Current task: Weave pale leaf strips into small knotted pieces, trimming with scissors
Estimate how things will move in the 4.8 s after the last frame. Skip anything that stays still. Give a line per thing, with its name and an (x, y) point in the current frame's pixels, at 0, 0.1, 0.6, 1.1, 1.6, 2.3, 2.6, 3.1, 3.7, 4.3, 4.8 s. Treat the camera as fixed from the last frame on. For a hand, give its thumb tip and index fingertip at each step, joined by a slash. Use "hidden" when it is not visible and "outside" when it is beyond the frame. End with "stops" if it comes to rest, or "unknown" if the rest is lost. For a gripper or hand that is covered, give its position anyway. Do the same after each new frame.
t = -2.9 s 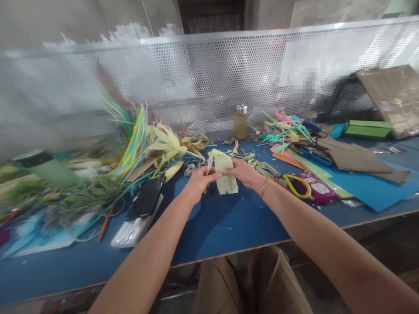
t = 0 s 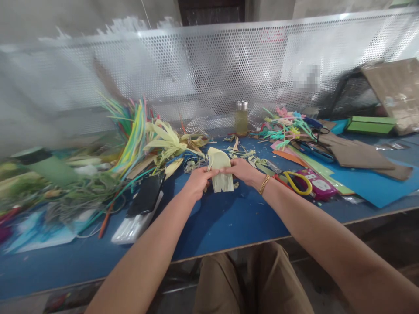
pale corn husk leaf: (221, 169) (220, 169) (224, 166) (228, 164) (218, 165) (218, 165) (218, 165) (218, 167) (232, 158) (216, 165) (213, 164)
left hand: (222, 171)/(219, 172) (223, 172)/(219, 172) (205, 156)/(208, 161) (213, 162)/(210, 162) (220, 168)/(215, 168) (222, 169)/(218, 169) (222, 169)/(218, 168) (224, 171)/(221, 170) (176, 149)/(174, 149) (228, 173)/(223, 170) (223, 168)/(219, 165)
right hand: (218, 173)/(221, 172) (219, 173)/(220, 173) (224, 166)/(228, 165) (224, 161)/(224, 162) (219, 168)/(226, 168) (220, 169)/(225, 169) (220, 170)/(225, 171) (222, 170)/(229, 173) (226, 159)/(233, 161) (220, 162)/(227, 166) (220, 169)/(223, 169)

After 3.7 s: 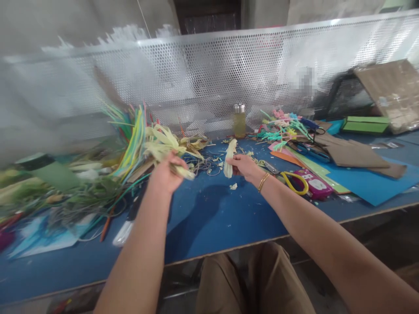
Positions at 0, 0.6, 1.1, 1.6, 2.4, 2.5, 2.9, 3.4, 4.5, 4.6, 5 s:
pale corn husk leaf: (229, 160) (214, 167) (211, 166) (211, 167) (212, 167) (212, 166) (211, 167) (211, 167) (210, 166) (213, 169) (212, 170)
left hand: (175, 152)/(173, 152) (226, 174)/(221, 171) (221, 169)/(217, 167) (219, 169)/(215, 168) (220, 170)/(216, 170) (221, 169)/(217, 170) (221, 170)/(217, 172) (222, 171)/(216, 173) (221, 170)/(214, 168) (224, 172)/(219, 172) (220, 169)/(220, 170)
right hand: (224, 161)/(231, 163) (218, 163)/(225, 167) (218, 170)/(221, 170) (219, 170)/(221, 170) (218, 171)/(221, 174) (219, 173)/(221, 175) (220, 174)/(221, 176) (221, 174)/(222, 177) (231, 155)/(233, 162) (222, 159)/(224, 165) (220, 161)/(226, 164)

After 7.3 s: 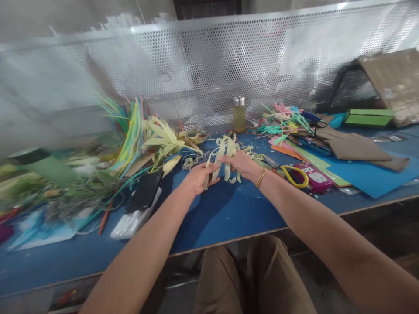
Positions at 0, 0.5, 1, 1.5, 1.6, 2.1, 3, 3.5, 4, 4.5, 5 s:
pale corn husk leaf: (219, 159) (223, 159) (225, 162) (211, 171) (212, 171) (215, 164) (219, 167) (224, 163) (230, 164) (230, 166) (239, 160)
left hand: (221, 166)/(216, 166) (225, 174)/(219, 168) (227, 181)/(221, 174) (215, 165)/(221, 163) (215, 165)/(221, 163) (222, 164)/(221, 164) (228, 170)/(219, 170) (229, 179)/(223, 172) (230, 186)/(226, 178) (231, 180)/(227, 179) (217, 170)/(214, 167)
right hand: (217, 159)/(224, 160) (225, 153)/(228, 153) (229, 149)/(232, 150) (236, 139)/(238, 143) unknown

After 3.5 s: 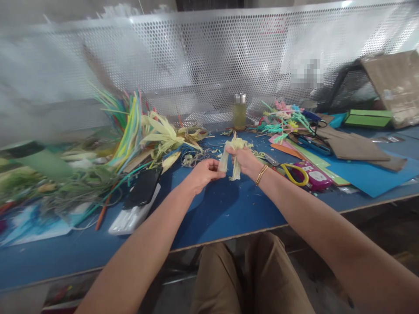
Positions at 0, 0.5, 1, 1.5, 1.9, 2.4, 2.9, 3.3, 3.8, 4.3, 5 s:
pale corn husk leaf: (224, 160) (230, 161) (230, 163) (239, 157) (233, 164) (220, 147) (223, 150) (220, 150) (218, 151) (218, 150) (223, 154)
left hand: (229, 177)/(223, 169) (230, 184)/(226, 175) (231, 177)/(227, 176) (217, 167)/(215, 164) (231, 164)/(231, 172) (221, 158)/(216, 160) (221, 160)/(216, 161) (223, 165)/(218, 161) (222, 165)/(215, 154) (222, 167)/(219, 147) (223, 171)/(225, 164)
right hand: (224, 148)/(230, 149) (236, 139)/(240, 141) (235, 139)/(238, 141) (230, 139)/(231, 145) (232, 140)/(231, 147) (214, 155)/(225, 155) (218, 158)/(227, 158) (218, 161)/(225, 158) (216, 159)/(225, 160) (217, 158)/(224, 157) (224, 148)/(230, 150)

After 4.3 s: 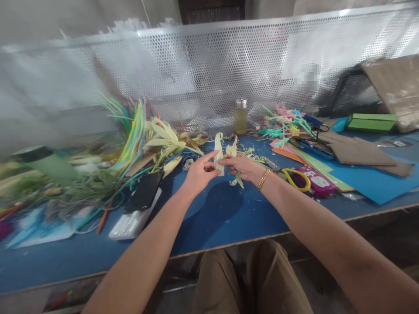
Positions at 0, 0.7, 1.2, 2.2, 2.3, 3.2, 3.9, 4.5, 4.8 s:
pale corn husk leaf: (219, 154) (224, 159) (222, 163) (224, 160) (223, 158) (217, 156) (216, 155) (216, 152) (218, 152)
left hand: (222, 172)/(219, 152) (223, 176)/(226, 169) (225, 169)/(221, 176) (223, 169)/(218, 172) (222, 168)/(217, 170) (220, 174)/(222, 166) (217, 165)/(218, 166) (221, 170)/(215, 150) (221, 171)/(217, 150)
right hand: (217, 163)/(224, 162) (224, 153)/(231, 155) (230, 150)/(230, 153) (233, 141)/(235, 148) (227, 145)/(231, 153) (214, 164)/(223, 164) stops

